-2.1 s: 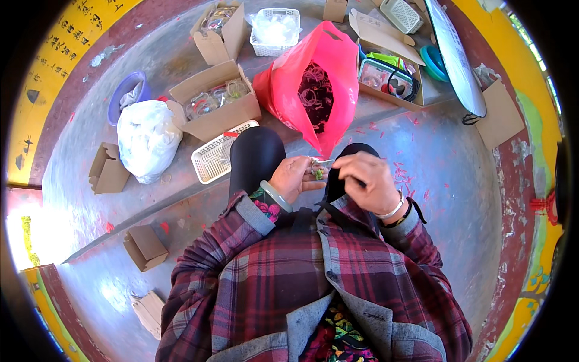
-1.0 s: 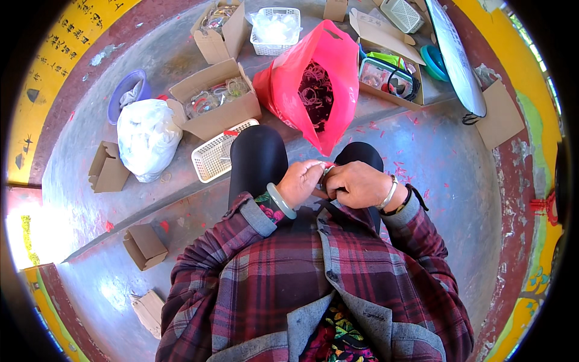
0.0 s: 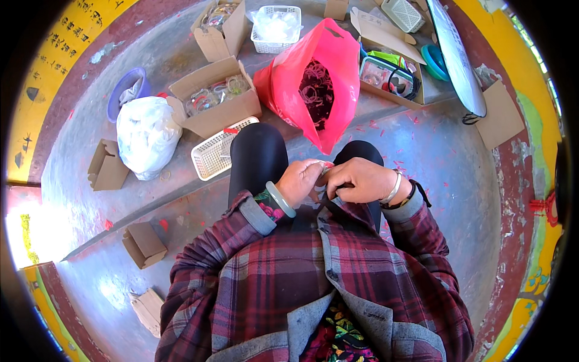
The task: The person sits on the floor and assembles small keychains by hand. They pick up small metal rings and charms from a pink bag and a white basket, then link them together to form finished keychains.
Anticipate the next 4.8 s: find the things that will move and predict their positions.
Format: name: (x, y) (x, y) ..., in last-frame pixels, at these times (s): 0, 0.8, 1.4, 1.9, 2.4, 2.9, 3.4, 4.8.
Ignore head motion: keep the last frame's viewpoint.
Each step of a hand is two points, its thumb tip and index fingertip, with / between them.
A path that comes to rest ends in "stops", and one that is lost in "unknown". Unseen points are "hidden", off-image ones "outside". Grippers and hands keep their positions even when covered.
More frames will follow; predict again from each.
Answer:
left hand: (322, 164)/(332, 171) (319, 163)/(331, 170) (323, 168)/(334, 174) (320, 167)/(332, 161) (319, 169)/(326, 167) (317, 163)/(329, 164) (319, 165)/(329, 162) (317, 159)/(319, 157)
right hand: (343, 196)/(334, 198) (334, 200)/(327, 201) (334, 203)/(326, 204) (339, 192)/(331, 192) (344, 165)/(336, 157) (334, 173)/(328, 162) (333, 174)/(328, 160) (329, 162)/(325, 157)

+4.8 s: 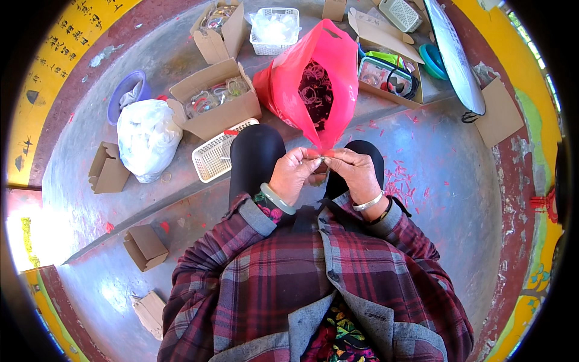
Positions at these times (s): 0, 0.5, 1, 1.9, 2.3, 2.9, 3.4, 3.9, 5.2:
small clear packet with green charm ring: (319, 172) (319, 174) (322, 169) (322, 169) (323, 172) (326, 174) (327, 175) (324, 175) (335, 177)
left hand: (317, 159)/(319, 156) (317, 162)/(318, 160) (314, 160)/(320, 159) (321, 167)/(325, 164) (321, 172)/(324, 167) (321, 174)/(324, 170) (322, 171)/(328, 170) (315, 163)/(324, 163) (326, 170)/(334, 170)
right hand: (329, 161)/(325, 156) (327, 164)/(325, 159) (330, 161)/(328, 158) (333, 169)/(331, 163) (329, 172)/(333, 171) (329, 174)/(334, 173) (342, 165)/(343, 163) (405, 170)/(403, 171) (376, 161)/(372, 156)

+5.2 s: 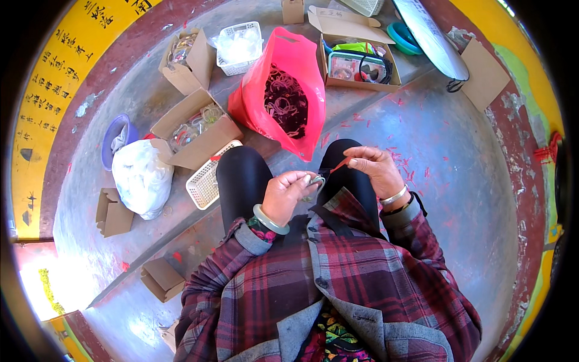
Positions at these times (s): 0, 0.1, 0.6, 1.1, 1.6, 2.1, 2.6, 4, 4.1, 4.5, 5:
small clear packet with green charm ring: (316, 184) (316, 184) (315, 182) (313, 178) (312, 177) (311, 176) (307, 181) (314, 189) (314, 188) (300, 177) (311, 181)
left hand: (305, 178)/(314, 177) (306, 179)/(315, 178) (306, 179)/(314, 177) (304, 178)/(310, 175) (304, 178)/(309, 174) (303, 177)/(309, 173) (293, 171)/(303, 169) (295, 173)/(309, 174) (298, 172)/(309, 175) (290, 166)/(297, 165) (299, 173)/(305, 168)
right hand: (353, 158)/(350, 154) (350, 161)/(346, 156) (349, 161)/(345, 160) (351, 156)/(347, 160) (356, 154)/(353, 161) (351, 157)/(350, 163) (414, 152)/(414, 154) (322, 181)/(312, 180) (322, 181)/(311, 180) (325, 167)/(316, 161) (317, 168)/(316, 168)

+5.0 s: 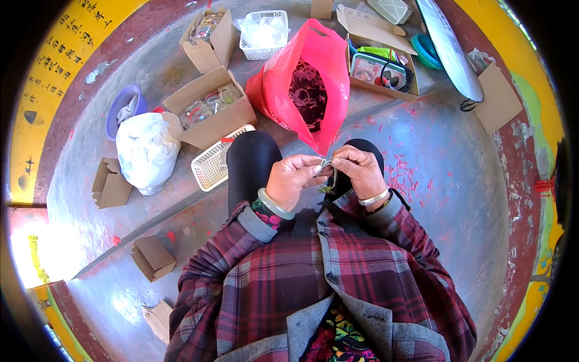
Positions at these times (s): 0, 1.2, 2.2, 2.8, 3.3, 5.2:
small clear packet with green charm ring: (327, 175) (297, 157) hidden hidden hidden hidden
small clear packet with red strip: (224, 150) (224, 150) (224, 150) (224, 150) (222, 152) (328, 175)
left hand: (317, 165)/(323, 161) (283, 151)/(288, 151) (210, 146)/(211, 150) (229, 152)/(228, 154) (226, 158)/(223, 155) (319, 176)/(321, 174)
right hand: (335, 163)/(333, 163) (321, 149)/(319, 149) (352, 144)/(349, 142) (352, 146)/(349, 144) (346, 144)/(344, 143) (330, 168)/(328, 169)

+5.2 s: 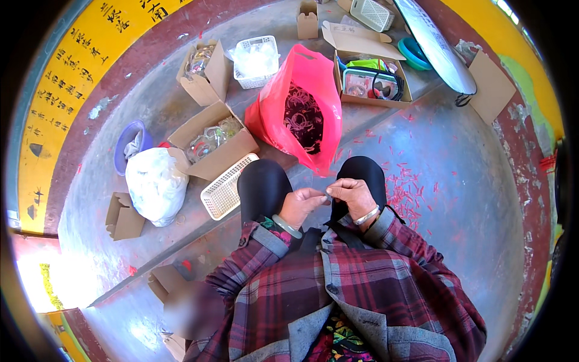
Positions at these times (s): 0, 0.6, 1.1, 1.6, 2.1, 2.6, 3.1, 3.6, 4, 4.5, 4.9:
small clear packet with red strip: (327, 196) (323, 187) (311, 182) (316, 187) (319, 188) (318, 194) (318, 193) hidden hidden hidden hidden
left hand: (322, 197)/(324, 195) (320, 193)/(319, 186) (313, 186)/(320, 188) (312, 186)/(316, 187) (313, 187)/(319, 189) (320, 194)/(322, 195) (318, 196)/(321, 193) (321, 203)/(324, 201) (322, 208)/(325, 204) (333, 220)/(335, 200) (329, 217)/(334, 201)
right hand: (331, 189)/(329, 190) (330, 184)/(340, 185) (319, 195)/(325, 188) (328, 186)/(329, 188) (331, 183)/(331, 173) (328, 190)/(325, 182) (326, 194)/(327, 192) (328, 201)/(328, 200) (329, 204)/(330, 204) (334, 212)/(336, 213) (331, 205)/(334, 203)

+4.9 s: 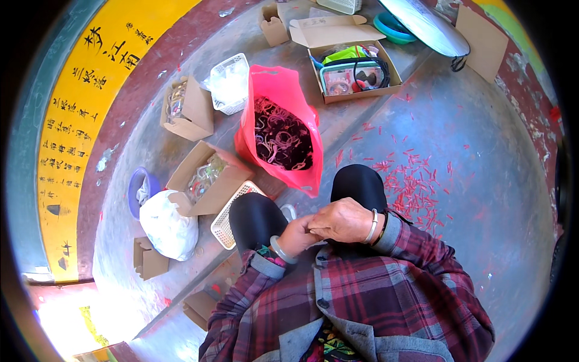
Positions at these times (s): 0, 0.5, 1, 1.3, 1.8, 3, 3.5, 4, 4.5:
small clear packet with red strip: hidden (295, 203) (298, 197) (292, 196) (286, 197) (297, 193) (297, 195) (314, 205) (316, 206)
pale ring with small charm: hidden hidden hidden hidden hidden (289, 140) (320, 168) (315, 194) (322, 195)
left hand: (325, 239)/(328, 221) (305, 210)/(302, 192) (297, 202)/(302, 197) (298, 202)/(300, 192) (287, 199)/(291, 195) (295, 196)/(300, 194) (296, 197)/(302, 197) (317, 205)/(318, 208) (318, 207)/(318, 214)
right hand: (319, 232)/(322, 229) (308, 206)/(308, 203) (306, 203)/(304, 198) (304, 203)/(297, 193) (294, 188)/(290, 181) (290, 134)/(290, 135) (326, 171)/(322, 167) (323, 205)/(319, 202) (330, 207)/(326, 204)

